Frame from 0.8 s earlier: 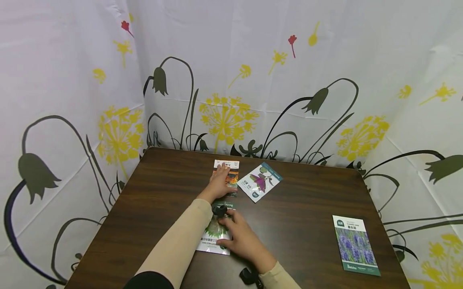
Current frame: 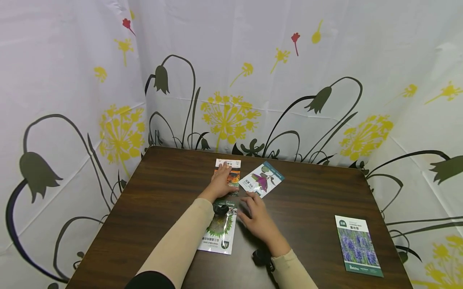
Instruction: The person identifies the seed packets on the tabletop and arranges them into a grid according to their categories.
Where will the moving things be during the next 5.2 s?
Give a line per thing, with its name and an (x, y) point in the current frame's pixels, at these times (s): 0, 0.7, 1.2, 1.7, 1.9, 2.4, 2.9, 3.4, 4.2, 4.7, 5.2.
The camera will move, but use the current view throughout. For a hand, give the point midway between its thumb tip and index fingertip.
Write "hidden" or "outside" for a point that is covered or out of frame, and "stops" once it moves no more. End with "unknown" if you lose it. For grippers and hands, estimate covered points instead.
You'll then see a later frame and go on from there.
lavender seed packet: (358, 245) (358, 245) (358, 245) (358, 245) (358, 245) (358, 245) (358, 245) (358, 245) (358, 245) (335, 243) (312, 232)
right hand: (231, 205) (241, 197) (249, 197) (248, 191) (247, 192) (254, 194) (276, 203) (306, 215) (330, 234) (311, 232) (293, 226)

